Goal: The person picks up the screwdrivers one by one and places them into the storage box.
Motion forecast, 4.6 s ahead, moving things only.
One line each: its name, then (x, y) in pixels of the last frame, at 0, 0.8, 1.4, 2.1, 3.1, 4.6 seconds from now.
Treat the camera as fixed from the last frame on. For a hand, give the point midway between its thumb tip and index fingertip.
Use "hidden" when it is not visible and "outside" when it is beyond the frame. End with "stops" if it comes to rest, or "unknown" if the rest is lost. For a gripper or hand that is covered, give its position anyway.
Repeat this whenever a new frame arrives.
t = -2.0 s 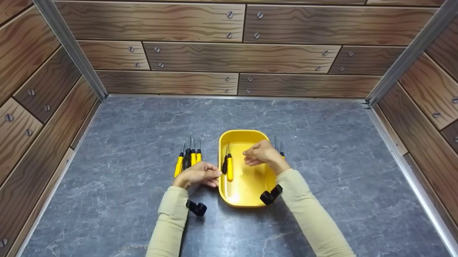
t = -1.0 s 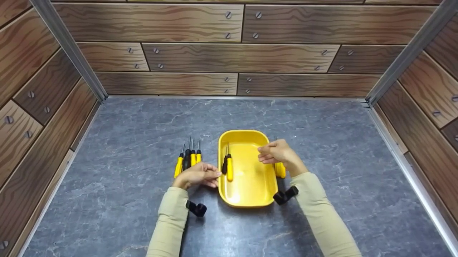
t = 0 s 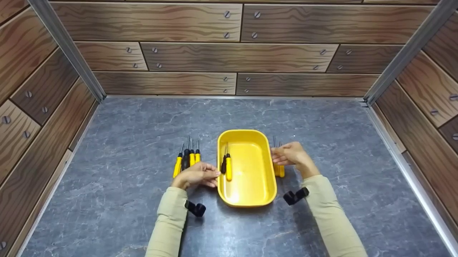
right hand: (277, 155) (283, 156) (289, 161) (291, 166) stops

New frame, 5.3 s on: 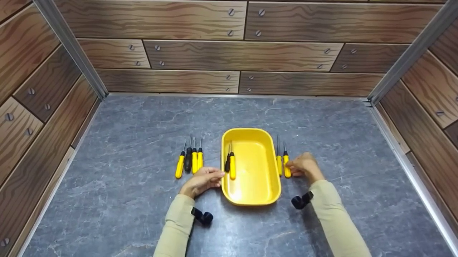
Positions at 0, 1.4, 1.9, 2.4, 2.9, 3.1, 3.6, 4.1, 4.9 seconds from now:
yellow screwdriver with black collar: (286, 161) (285, 159) (287, 156) (286, 152) (281, 150) (279, 150) (273, 149) (269, 149) (259, 149)
right hand: (292, 168) (291, 165) (292, 163) (291, 160) (288, 157) (286, 156) (280, 157) (276, 157) (267, 159)

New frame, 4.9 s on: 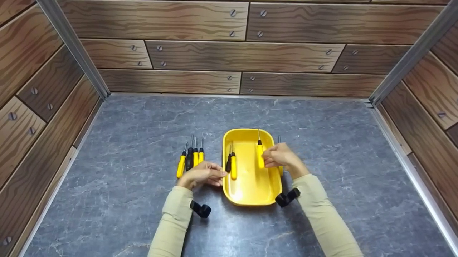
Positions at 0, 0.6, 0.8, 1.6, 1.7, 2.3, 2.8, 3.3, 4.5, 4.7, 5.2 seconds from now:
yellow screwdriver with black collar: (260, 150) (256, 151) (254, 152) (247, 157) (246, 157) (241, 160) stops
right hand: (268, 160) (264, 160) (262, 161) (256, 164) (255, 164) (251, 167) (251, 169) (248, 168) (250, 166) (249, 164) (255, 159)

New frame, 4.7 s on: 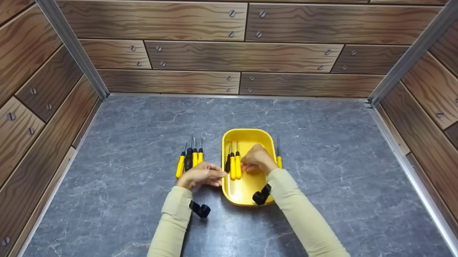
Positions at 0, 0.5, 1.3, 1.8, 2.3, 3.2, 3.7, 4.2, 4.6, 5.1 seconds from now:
right hand: (249, 165) (254, 159) (263, 157) (268, 155) (275, 154) (286, 156) (286, 160) (288, 165) stops

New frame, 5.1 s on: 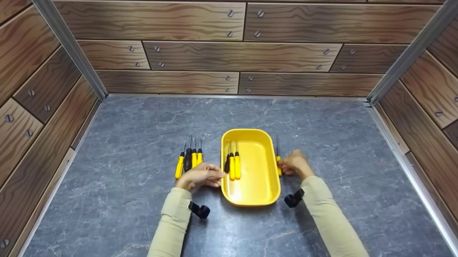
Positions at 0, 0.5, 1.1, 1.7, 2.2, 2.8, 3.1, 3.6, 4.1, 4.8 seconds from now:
long all-yellow-handled screwdriver: (278, 158) (278, 158) (279, 158) (280, 157) (281, 154) (282, 151) (283, 150) (284, 149) (284, 148) (279, 147)
right hand: (286, 166) (286, 167) (285, 167) (286, 166) (287, 164) (287, 162) (287, 161) (287, 160) (287, 158) (283, 157)

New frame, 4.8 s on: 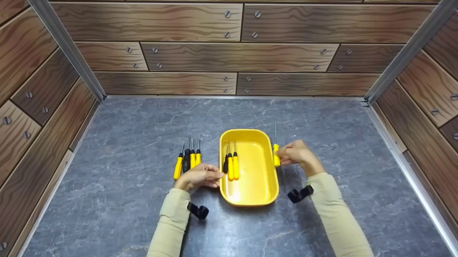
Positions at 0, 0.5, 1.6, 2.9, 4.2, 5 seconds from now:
long all-yellow-handled screwdriver: (276, 146) (272, 147) (261, 150) (248, 160) (241, 165) (241, 166)
right hand: (282, 157) (278, 158) (266, 162) (255, 171) (249, 175) (248, 173)

